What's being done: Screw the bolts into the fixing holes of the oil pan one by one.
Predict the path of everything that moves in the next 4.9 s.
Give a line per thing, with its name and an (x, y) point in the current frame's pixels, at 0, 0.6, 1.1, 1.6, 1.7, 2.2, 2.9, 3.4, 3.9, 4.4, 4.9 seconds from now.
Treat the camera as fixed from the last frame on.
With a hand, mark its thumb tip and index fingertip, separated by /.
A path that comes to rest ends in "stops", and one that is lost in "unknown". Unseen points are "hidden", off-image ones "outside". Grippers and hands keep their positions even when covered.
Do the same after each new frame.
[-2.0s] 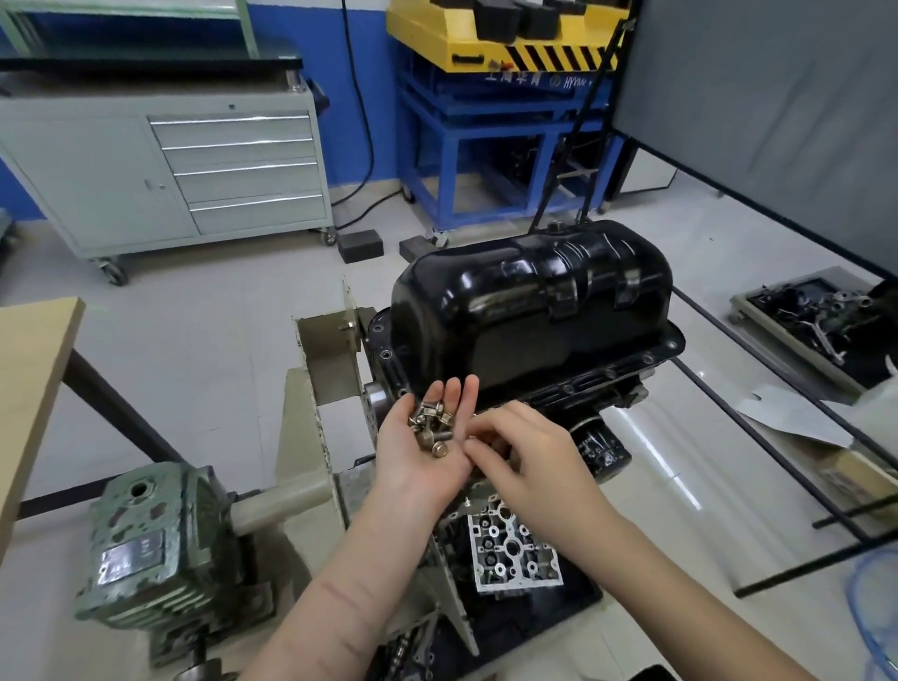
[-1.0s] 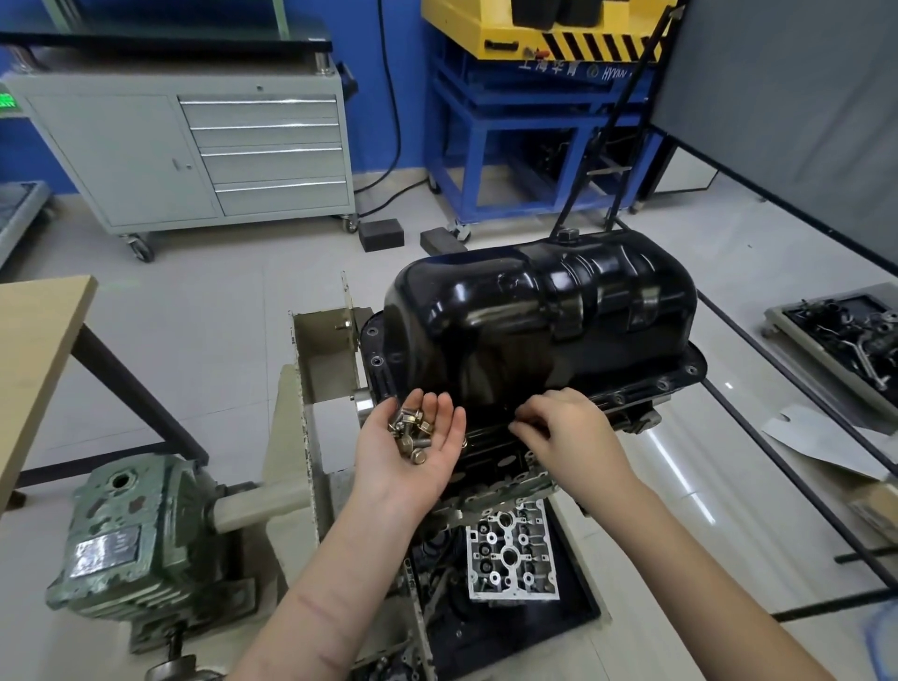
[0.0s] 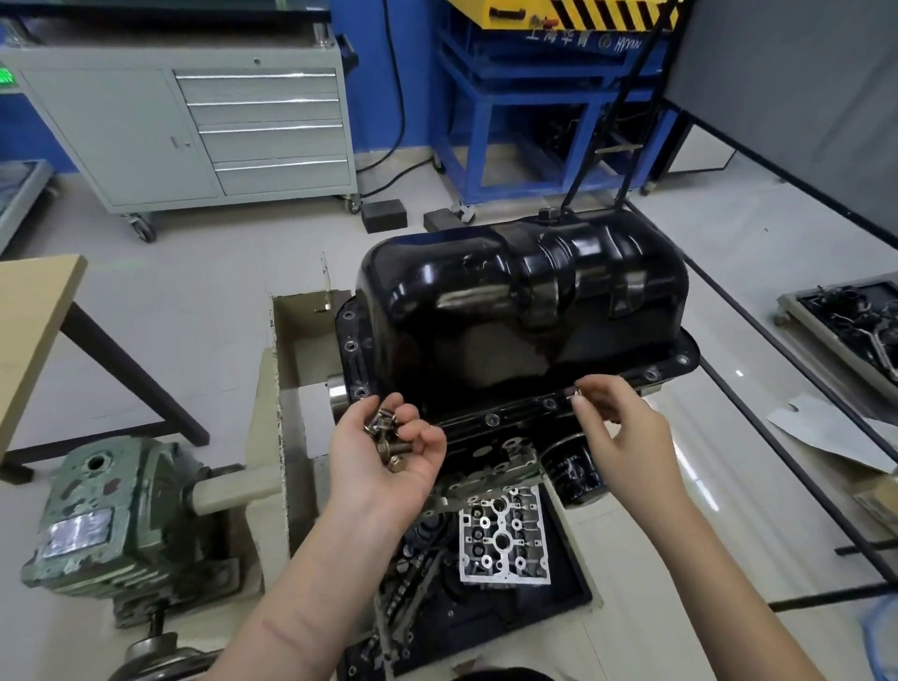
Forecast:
handful of silver bolts: (386, 437) (432, 454) (435, 435) (464, 426) (464, 426) (472, 429) (483, 428) (487, 427) (490, 425) (489, 428) (517, 460)
small silver flange bolt: (577, 393) (573, 436) (556, 397) stops
left hand: (389, 394)/(400, 400) (423, 416)/(443, 420) (431, 401)/(445, 398) (456, 390)/(487, 378) (453, 391)/(487, 378) (461, 397)/(501, 387) (474, 393)/(512, 385) (478, 392)/(517, 385) (481, 390)/(521, 384) (480, 394)/(519, 387) (511, 429)/(550, 429)
right hand: (569, 399)/(566, 387) (570, 437)/(561, 424) (555, 401)/(554, 389) (544, 396)/(540, 384) (546, 397)/(540, 386) (536, 388)/(550, 381) (540, 385)/(547, 380) (537, 380)/(554, 384) (533, 381)/(553, 384) (545, 381)/(541, 378) (709, 348)/(731, 327)

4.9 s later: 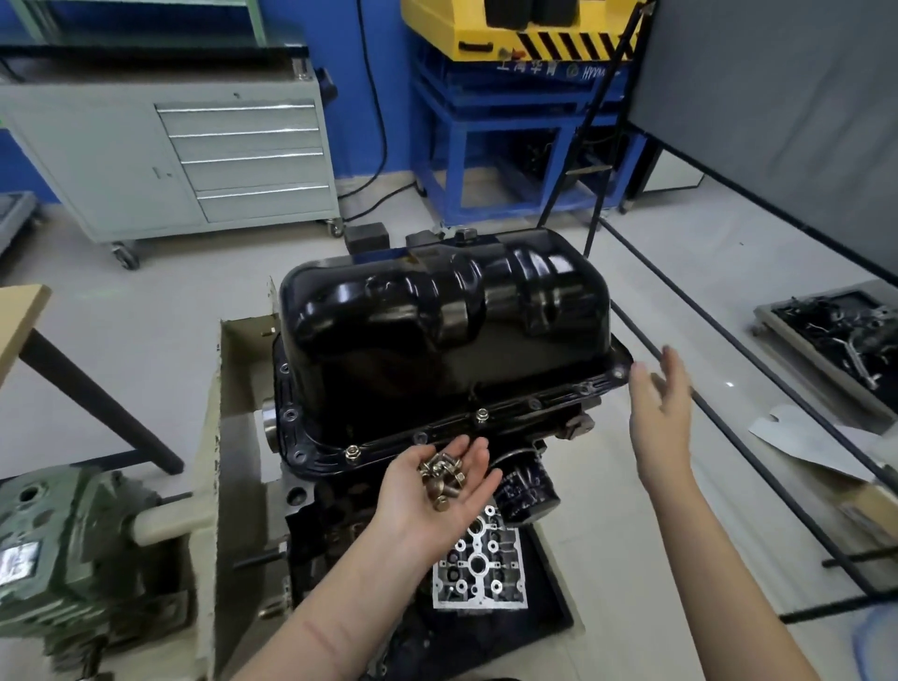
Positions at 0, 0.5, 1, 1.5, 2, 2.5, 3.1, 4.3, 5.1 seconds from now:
handful of silver bolts: (442, 477) (470, 464) (463, 458) (462, 458) (465, 459) (465, 460) (434, 484) (428, 447) (427, 449)
left hand: (439, 446)/(474, 445) (465, 438)/(491, 429) (459, 428)/(483, 421) (458, 427)/(482, 422) (462, 426)/(488, 421) (460, 427)/(485, 423) (428, 442)/(457, 440) (430, 407)/(462, 416) (428, 412)/(459, 417)
right hand: (634, 360)/(659, 340) (583, 407)/(593, 393) (580, 405)/(595, 396) (584, 405)/(597, 396) (582, 405)/(598, 394) (582, 405)/(604, 383) (464, 404)/(445, 393) (465, 407)/(487, 405) (467, 394)/(490, 393)

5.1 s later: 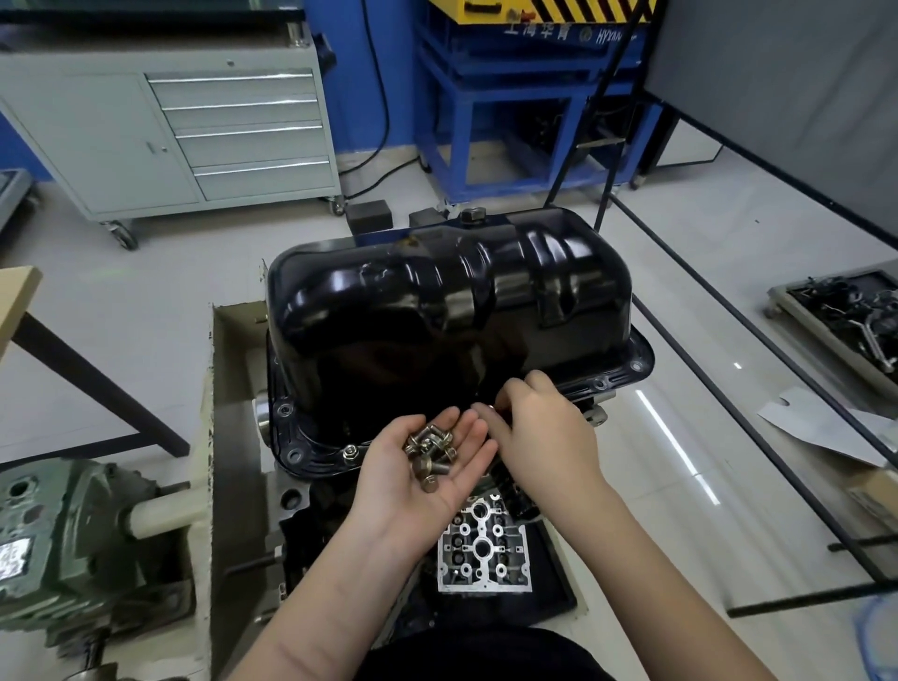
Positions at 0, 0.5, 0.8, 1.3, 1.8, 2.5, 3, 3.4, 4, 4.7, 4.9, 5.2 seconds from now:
handful of silver bolts: (431, 452) (452, 442) (453, 444) (448, 449) (433, 447) (433, 442) (427, 437) (432, 429) (445, 431) (447, 431) (444, 433) (428, 427)
larger silver bolt: hidden hidden (485, 442) (557, 389) (546, 384) (547, 384) (549, 384) (550, 384) (549, 393) (558, 383) (550, 385) (550, 388)
small silver flange bolt: hidden hidden (454, 480) (446, 483) (432, 479) (433, 474) (426, 469) (432, 463) (445, 463) (447, 463) (443, 467) (430, 460)
left hand: (432, 410)/(466, 419) (455, 417)/(498, 410) (452, 410)/(493, 407) (447, 416)/(488, 412) (429, 415)/(472, 410) (429, 411)/(473, 405) (425, 405)/(468, 401) (428, 398)/(475, 395) (438, 397)/(488, 397) (443, 399)/(489, 398) (440, 401)/(486, 400) (425, 397)/(466, 389)
right hand: (475, 390)/(499, 388) (460, 483)/(437, 456) (483, 455)/(475, 441) (548, 392)/(550, 379) (540, 380)/(535, 373) (548, 381)/(543, 375) (534, 385)/(542, 381) (530, 387)/(552, 386) (530, 400)/(552, 398) (551, 386)/(551, 374) (544, 387)/(543, 381) (543, 390)/(540, 382)

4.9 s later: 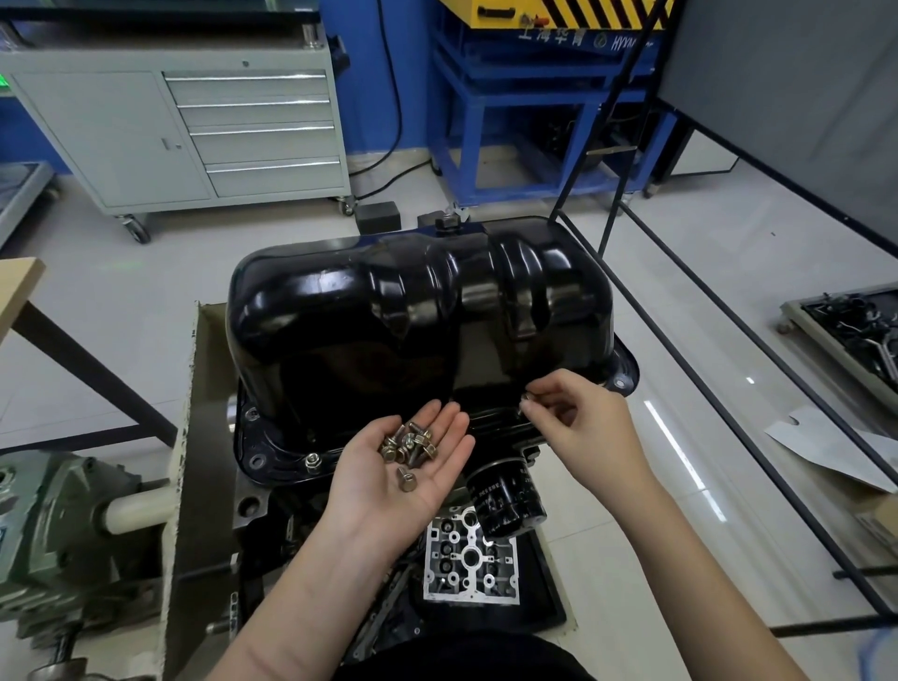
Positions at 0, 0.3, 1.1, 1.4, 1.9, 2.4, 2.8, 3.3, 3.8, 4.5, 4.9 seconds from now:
handful of silver bolts: (408, 445) (394, 438) (400, 442) (401, 443) (412, 441) (413, 443) (419, 442) (429, 437) (435, 443) (448, 432) (440, 436)
larger silver bolt: (526, 399) (526, 401) (531, 400) (521, 402) (524, 404) (533, 404) (584, 408) (617, 389) (659, 403) (683, 499) hidden
small silver flange bolt: (406, 480) (393, 472) (398, 475) (400, 478) (407, 476) (410, 478) (417, 476) (427, 472) (431, 477) (444, 473) (436, 473)
left hand: (409, 411)/(452, 413) (394, 407)/(435, 400) (400, 407)/(443, 407) (403, 410)/(445, 409) (412, 410)/(454, 405) (413, 410)/(456, 411) (420, 407)/(465, 406) (431, 403)/(476, 399) (436, 409)/(480, 406) (440, 400)/(501, 401) (435, 404)/(493, 401)
right hand: (521, 401)/(519, 394) (519, 404)/(517, 395) (528, 396)/(527, 392) (515, 396)/(511, 384) (517, 401)/(515, 394) (530, 404)/(526, 401) (595, 399)/(584, 399) (626, 409)/(630, 379) (636, 438)/(664, 385) (678, 481)/(664, 501) (555, 497)/(544, 492)

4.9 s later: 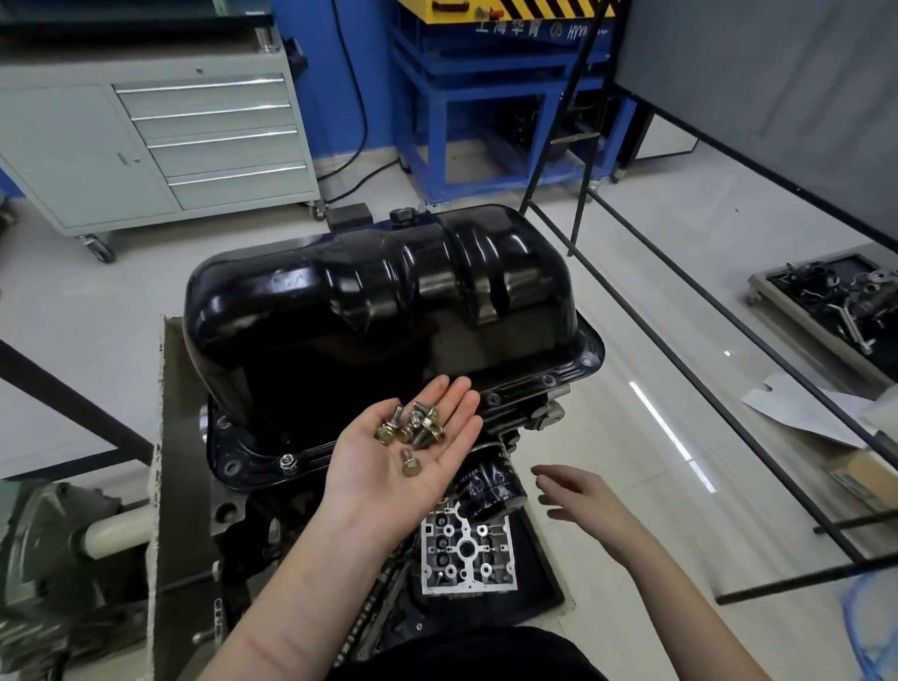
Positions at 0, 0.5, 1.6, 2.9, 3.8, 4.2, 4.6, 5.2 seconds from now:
handful of silver bolts: (411, 427) (434, 428) (382, 423) (387, 422) (392, 421) stops
small silver flange bolt: (410, 463) (433, 464) (382, 456) (388, 455) (392, 454) stops
left hand: (405, 396)/(460, 388) (428, 395)/(482, 387) (377, 396)/(426, 382) (385, 391)/(429, 383) (389, 391)/(433, 382) stops
right hand: (535, 479)/(525, 475) (512, 417)/(498, 388) (495, 398)/(499, 385) (474, 381)/(502, 375) (502, 382)/(488, 368) (494, 387)/(483, 372) (488, 386)/(482, 374) (486, 388)/(496, 375)

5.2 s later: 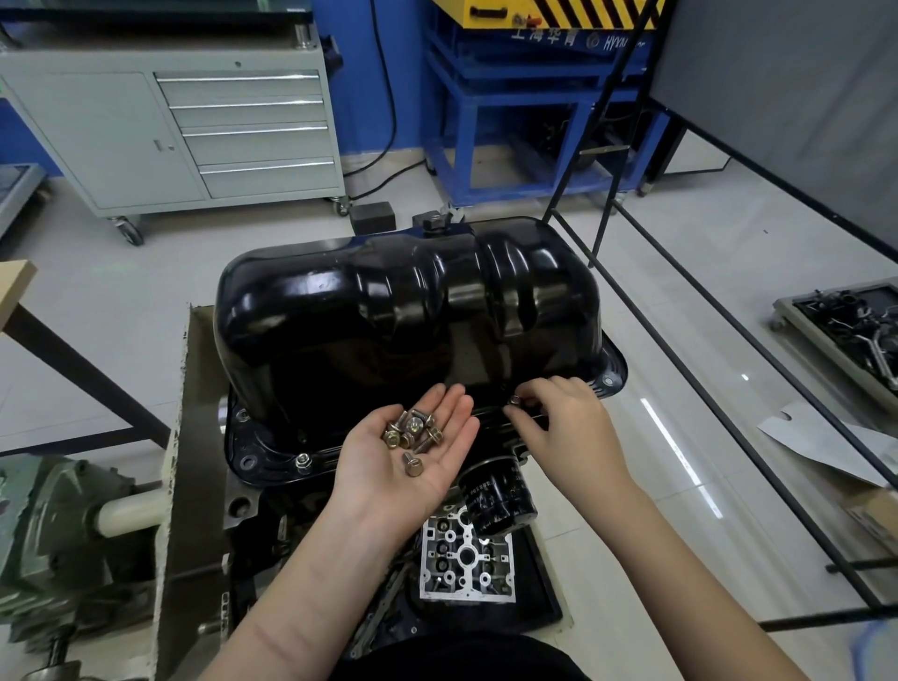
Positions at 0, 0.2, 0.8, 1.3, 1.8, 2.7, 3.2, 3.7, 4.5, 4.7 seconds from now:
handful of silver bolts: (413, 431) (413, 431) (412, 426) (416, 426) (415, 427) (415, 430) (426, 432) (468, 428) (450, 427) (452, 429)
small silver flange bolt: (413, 465) (413, 463) (412, 460) (416, 460) (416, 460) (415, 464) (427, 466) (469, 459) (572, 389) (569, 389)
left hand: (412, 400)/(460, 395) (412, 401)/(457, 392) (411, 396)/(457, 389) (413, 395)/(462, 390) (414, 395)/(461, 390) (413, 398)/(460, 392) (423, 399)/(474, 394) (461, 398)/(520, 391) (441, 395)/(496, 391) (442, 397)/(497, 392)
right hand: (504, 399)/(514, 387) (512, 395)/(514, 384) (502, 402)/(507, 395) (498, 388)/(521, 393) (510, 400)/(508, 389) (507, 391)/(504, 381) (494, 385)/(526, 386) (451, 457)/(458, 452) (567, 389)/(566, 377) (565, 386)/(560, 377)

